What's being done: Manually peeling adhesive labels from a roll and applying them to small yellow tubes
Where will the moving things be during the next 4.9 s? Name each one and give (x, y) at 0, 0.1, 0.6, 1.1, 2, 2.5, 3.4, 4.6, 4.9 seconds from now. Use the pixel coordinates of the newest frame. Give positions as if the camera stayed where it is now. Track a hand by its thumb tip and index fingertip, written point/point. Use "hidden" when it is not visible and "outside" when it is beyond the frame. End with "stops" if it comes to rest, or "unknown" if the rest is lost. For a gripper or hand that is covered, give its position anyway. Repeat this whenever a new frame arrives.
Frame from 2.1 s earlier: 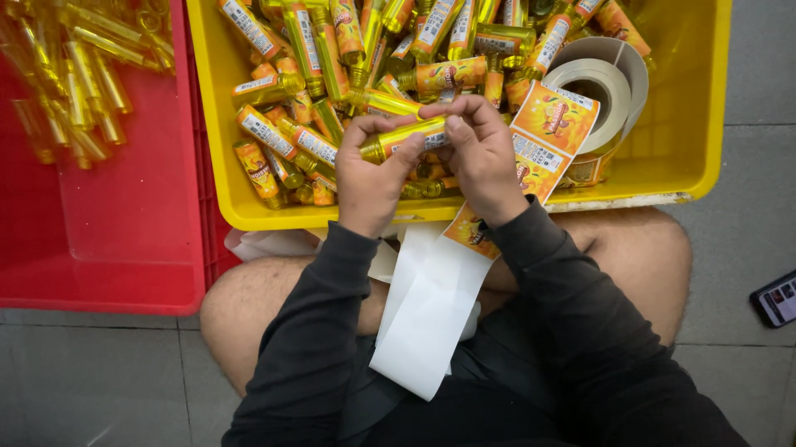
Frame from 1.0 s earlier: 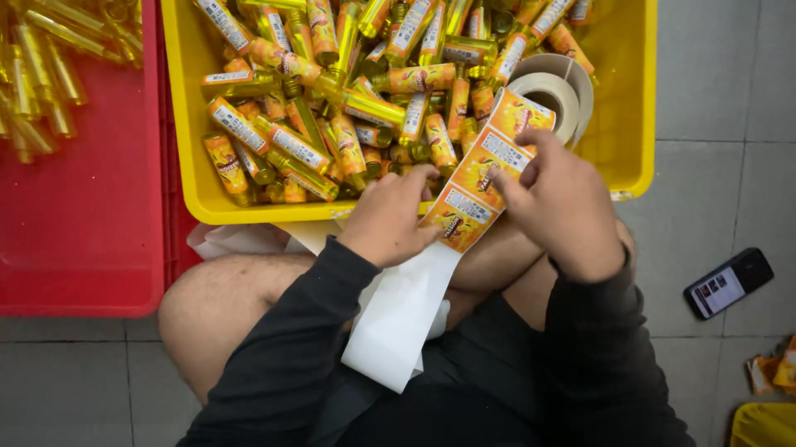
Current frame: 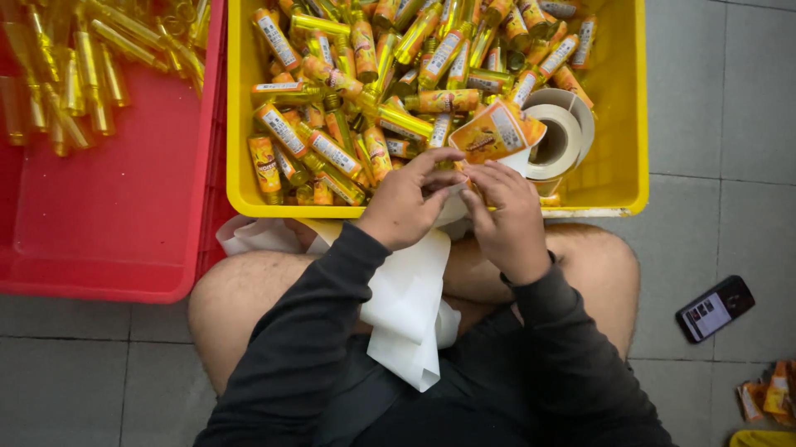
label roll strip with white backing: (450, 211) (455, 208) (431, 200) (440, 190) stops
orange adhesive label: (470, 181) (488, 177) (589, 150) (26, 167) (48, 111) (371, 106) (462, 110) stops
clear yellow tube: hidden hidden hidden hidden (21, 113) (273, 73) (412, 105) (421, 109) (419, 104)
left hand: (447, 196)/(465, 155) (446, 197)/(464, 156) (391, 199)/(400, 155) (120, 178)/(87, 139) (75, 136)/(37, 121) (286, 102)/(290, 70) (400, 93)/(409, 76) (412, 104)/(414, 85) (413, 99)/(414, 79)
right hand: (465, 189)/(464, 172) (480, 183)/(471, 172) (659, 162)/(636, 153) (153, 160)/(143, 126) (123, 112)/(135, 123) (437, 127)/(429, 101) (475, 119)/(475, 119) (464, 113)/(470, 114) (460, 115)/(465, 114)

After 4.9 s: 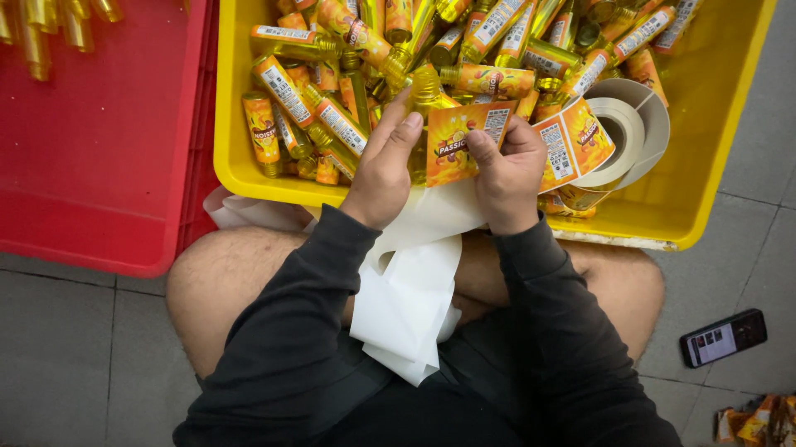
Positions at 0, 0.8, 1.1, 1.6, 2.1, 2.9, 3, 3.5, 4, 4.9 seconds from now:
orange adhesive label: (468, 143) (466, 142) (457, 144) (455, 142) (446, 147) (430, 140) (427, 142) (423, 139) (437, 127) (415, 145)
clear yellow tube: (423, 119) (427, 121) (424, 129) (428, 136) (421, 138) (403, 129) (399, 128) (396, 126) (418, 119) (391, 130)
left hand: (415, 118)/(421, 81) (407, 126)/(422, 88) (411, 125)/(434, 85) (457, 188)/(445, 113) (439, 158)/(439, 112) (427, 129)/(418, 87) (415, 110)/(422, 90) (420, 113)/(418, 87) (445, 152)/(417, 88) (421, 110)/(416, 108)
right hand: (471, 135)/(477, 133) (467, 136)/(474, 132) (465, 133)/(471, 133) (486, 119)/(475, 141) (477, 121)/(466, 148) (464, 123)/(454, 143) (458, 125)/(451, 145) (458, 122)/(449, 142) (473, 111)/(459, 132) (444, 132)/(437, 152)

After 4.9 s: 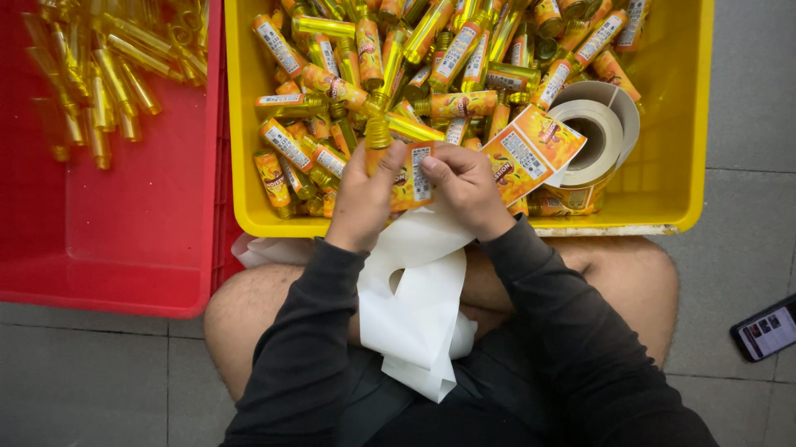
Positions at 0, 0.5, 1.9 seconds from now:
orange adhesive label: (404, 176) (402, 176) (401, 149)
clear yellow tube: (382, 168) (382, 167) (388, 150)
left hand: (400, 146)/(402, 146) (404, 148)/(402, 150) (403, 169)/(398, 142)
right hand: (426, 161)/(424, 179) (427, 162)/(422, 177) (420, 174)/(416, 144)

